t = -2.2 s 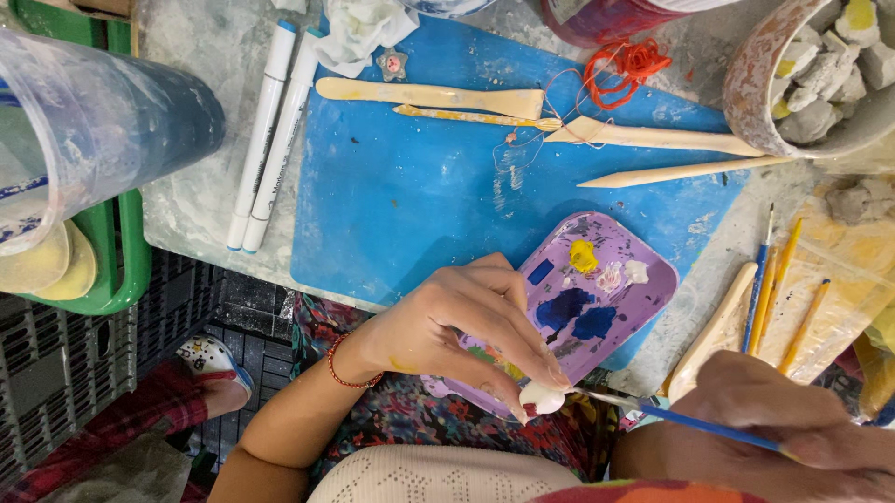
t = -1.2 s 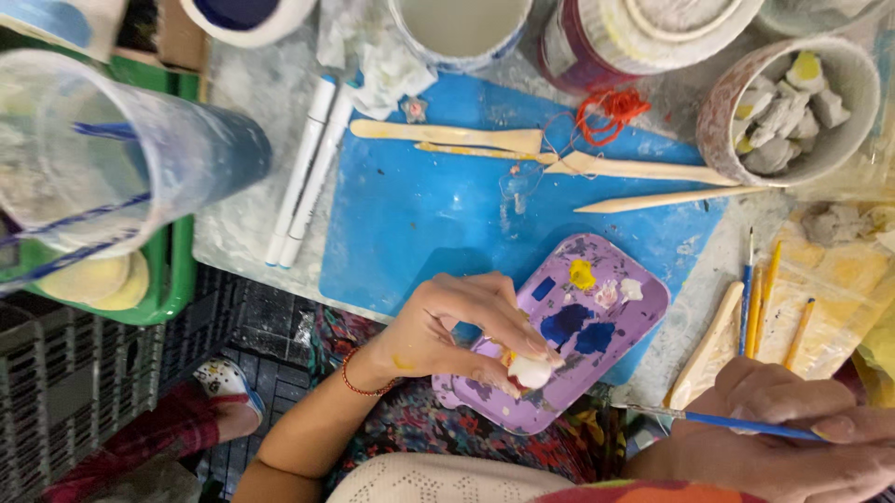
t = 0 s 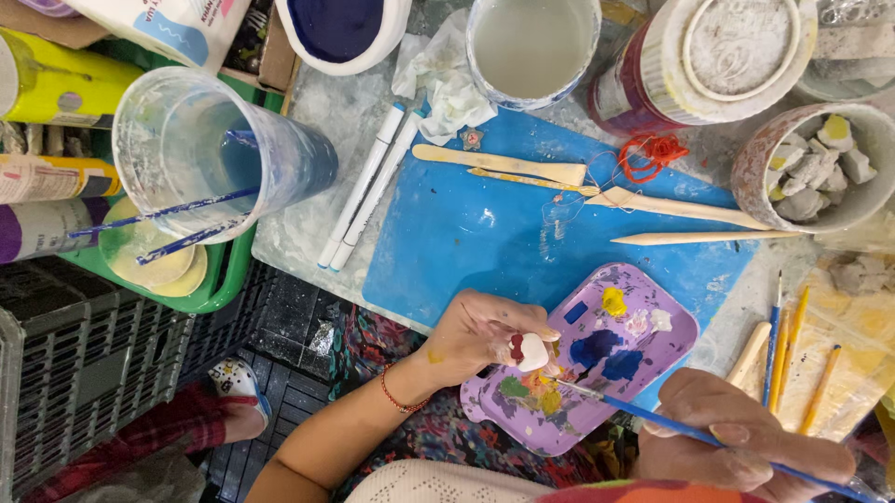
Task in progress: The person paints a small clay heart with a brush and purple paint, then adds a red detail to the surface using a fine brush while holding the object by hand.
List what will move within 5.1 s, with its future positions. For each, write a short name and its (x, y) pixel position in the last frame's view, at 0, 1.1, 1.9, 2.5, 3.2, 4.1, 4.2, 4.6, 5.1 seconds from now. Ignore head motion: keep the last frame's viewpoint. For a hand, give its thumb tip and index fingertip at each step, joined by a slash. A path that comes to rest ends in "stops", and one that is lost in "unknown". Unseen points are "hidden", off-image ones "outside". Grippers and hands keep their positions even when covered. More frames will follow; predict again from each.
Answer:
small white clay heart with red detail: (527, 351) (514, 327) (482, 299) (498, 281) (498, 281) (505, 317) (509, 316) (522, 329) (521, 327)
blue-handled fine paintbrush: (706, 439) (741, 418) (749, 421) (741, 409) (752, 407) (707, 429) (688, 431) (642, 440) (639, 448)
left hand: (504, 359)/(552, 337) (501, 353)/(513, 306) (482, 324)/(488, 289) (446, 296)/(447, 259) (504, 310)/(485, 265) (479, 320)/(491, 284) (484, 321)/(501, 284) (497, 339)/(516, 296) (497, 334)/(513, 296)
right hand: (764, 441)/(779, 410) (825, 423)/(771, 413) (799, 432)/(837, 426) (801, 420)/(782, 405) (801, 428)/(864, 412) (727, 394)/(788, 398) (722, 433)/(740, 398) (666, 453)/(679, 417) (650, 484)/(648, 449)

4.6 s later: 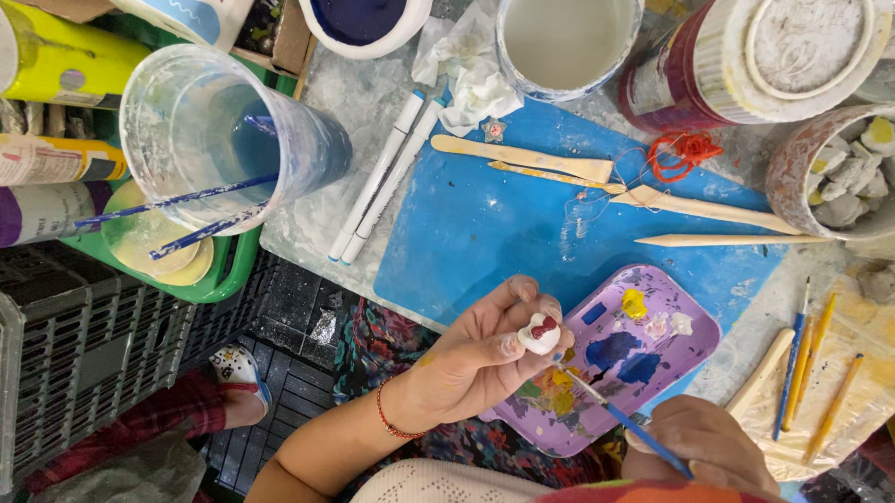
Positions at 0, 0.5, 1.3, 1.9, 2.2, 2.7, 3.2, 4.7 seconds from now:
small white clay heart with red detail: (540, 333) (539, 331) (526, 337) (528, 334) (524, 332) (528, 336) (557, 360) (588, 384)
blue-handled fine paintbrush: (654, 446) (650, 453) (682, 434) (694, 434) (679, 436) (833, 411) (741, 406) (802, 425)
left hand: (514, 342)/(533, 297) (514, 337)/(530, 298) (509, 341)/(510, 313) (507, 336)/(509, 323) (502, 334)/(505, 316) (507, 346)/(512, 310) (538, 364)/(537, 319) (556, 409)/(555, 359)
right hand: (679, 460)/(693, 424) (660, 490)/(660, 454) (719, 421)/(677, 427) (711, 449)/(690, 431) (698, 461)/(699, 441) (642, 439)/(711, 449) (546, 382)/(637, 441) (570, 382)/(674, 428)

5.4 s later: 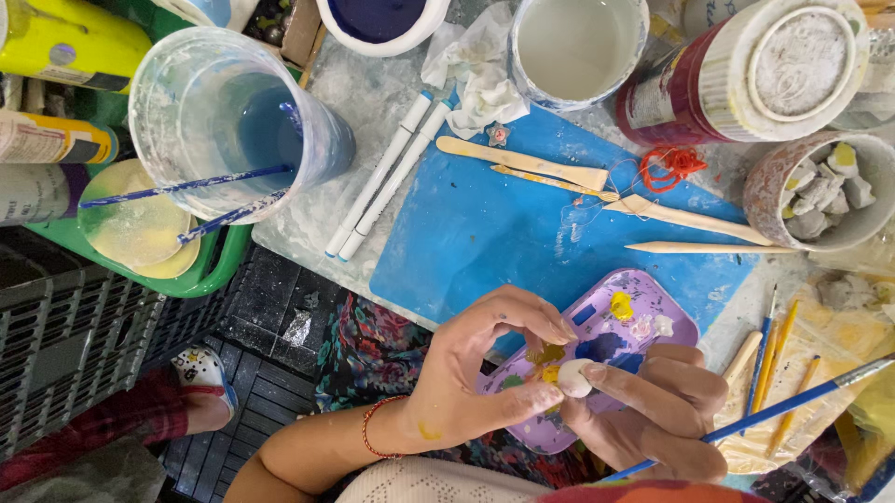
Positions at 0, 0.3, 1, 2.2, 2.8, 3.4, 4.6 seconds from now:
small white clay heart with red detail: (576, 377) (574, 379) (588, 409) (559, 392) (564, 361) (563, 357) (567, 347)
blue-handled fine paintbrush: (748, 421) (744, 423) (701, 355) (699, 385) (701, 381) (709, 368) (708, 398)
left hand: (551, 397)/(554, 339) (553, 393)/(557, 337) (562, 432)/(564, 364) (556, 394)/(556, 361) (554, 382)/(556, 340) (554, 350)/(560, 339) (560, 334)/(562, 330)
right hand: (555, 371)/(654, 423) (553, 380)/(649, 427) (585, 426)/(666, 410) (557, 396)/(633, 418) (549, 377)/(640, 390) (590, 373)/(664, 391) (590, 349)/(645, 411)

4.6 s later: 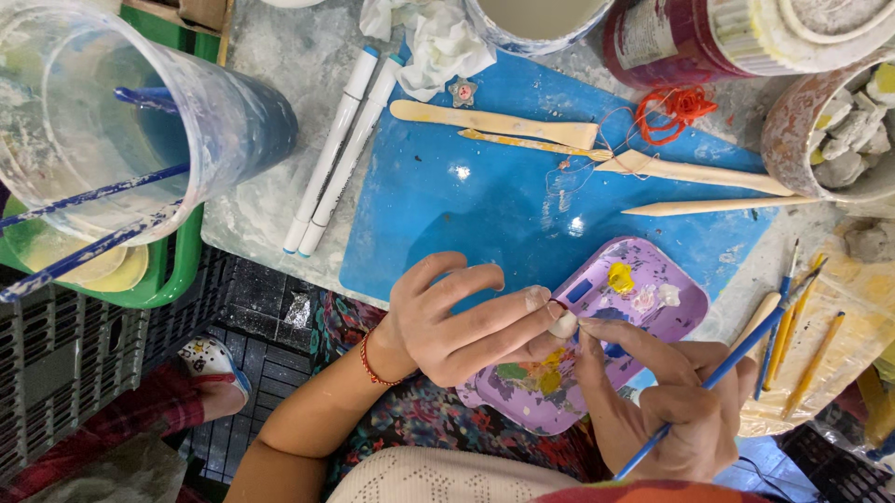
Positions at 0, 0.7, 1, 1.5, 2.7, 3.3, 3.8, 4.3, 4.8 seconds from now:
small white clay heart with red detail: (561, 321) (563, 325) (563, 320) (566, 319) (570, 316) (570, 315) (572, 312) (573, 310) (567, 351)
blue-handled fine paintbrush: (722, 370) (717, 363) (709, 355) (703, 356) (701, 345) (716, 355) (694, 351) (694, 346) (733, 374)
left hand: (553, 307)/(553, 305) (551, 332)/(554, 309) (546, 334)/(559, 313) (548, 328)/(559, 307) (554, 314)/(565, 304) (553, 317)/(560, 303) (544, 315)/(563, 303) (545, 315)/(562, 303) (561, 353)/(558, 331)
right hand: (588, 321)/(650, 390) (567, 353)/(652, 384) (573, 345)/(647, 382) (578, 344)/(650, 377) (589, 336)/(648, 361) (574, 343)/(658, 364) (584, 333)/(648, 367) (584, 333)/(647, 359) (581, 367)/(663, 400)

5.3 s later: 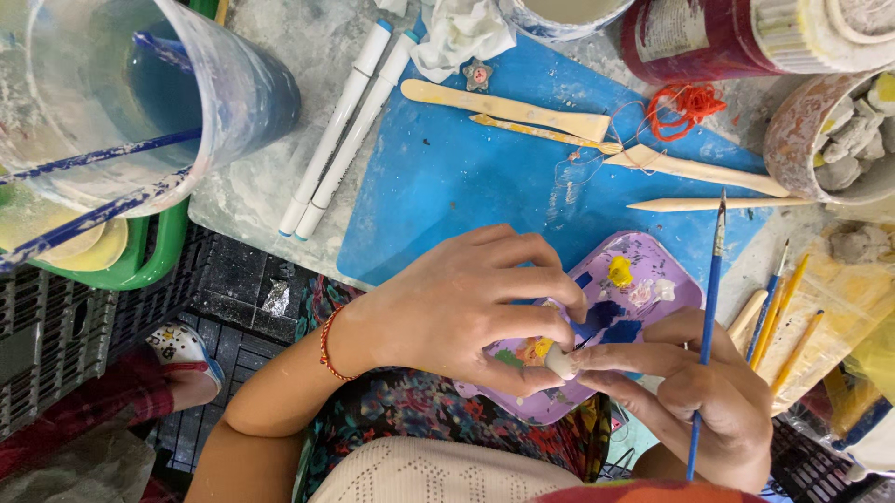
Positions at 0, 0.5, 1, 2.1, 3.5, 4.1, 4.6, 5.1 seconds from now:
small white clay heart with red detail: (562, 362) (562, 360) (567, 346) (569, 352) (556, 349) (540, 374) stops
blue-handled fine paintbrush: (706, 338) (684, 339) (696, 342) (735, 348) (699, 369) (665, 360) (673, 366) (696, 377)
left hand: (551, 379)/(546, 346) (550, 378)/(550, 341) (561, 361)/(555, 330) (563, 373)/(560, 331) (542, 344)/(550, 340) (524, 362)/(538, 375) (518, 364)/(532, 380) (522, 361)/(540, 380)
right hand: (586, 385)/(664, 405) (580, 367)/(652, 387) (592, 356)/(662, 376) (626, 355)/(690, 377) (588, 355)/(648, 394) (547, 398)/(623, 400) (548, 392)/(628, 425) (556, 383)/(632, 417)

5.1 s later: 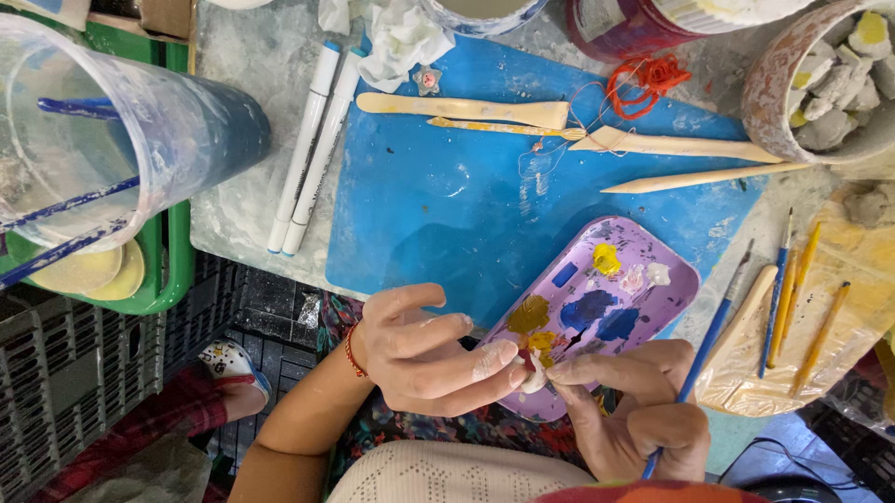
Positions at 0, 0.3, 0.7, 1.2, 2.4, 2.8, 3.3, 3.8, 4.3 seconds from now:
small white clay heart with red detail: (531, 374) (532, 374) (536, 373) (539, 375) (543, 388) (538, 395) (525, 422) (533, 419) (537, 392)
blue-handled fine paintbrush: (698, 361) (696, 359) (703, 370) (697, 357) (666, 353) (676, 353) (668, 352) (725, 357) (698, 358)
left hand: (512, 355)/(526, 374) (514, 354)/(529, 370) (516, 358)/(532, 369) (508, 357)/(528, 375) (506, 357)/(535, 382) (507, 366)/(530, 390) (532, 412)/(512, 405) (517, 440)/(530, 389) (518, 408)/(531, 371)
right hand: (553, 376)/(629, 407) (558, 388)/(620, 431) (562, 383)/(622, 433) (560, 373)/(637, 404) (560, 386)/(628, 399) (571, 384)/(636, 402) (538, 440)/(629, 429) (529, 429)/(642, 444) (549, 418)/(626, 438)

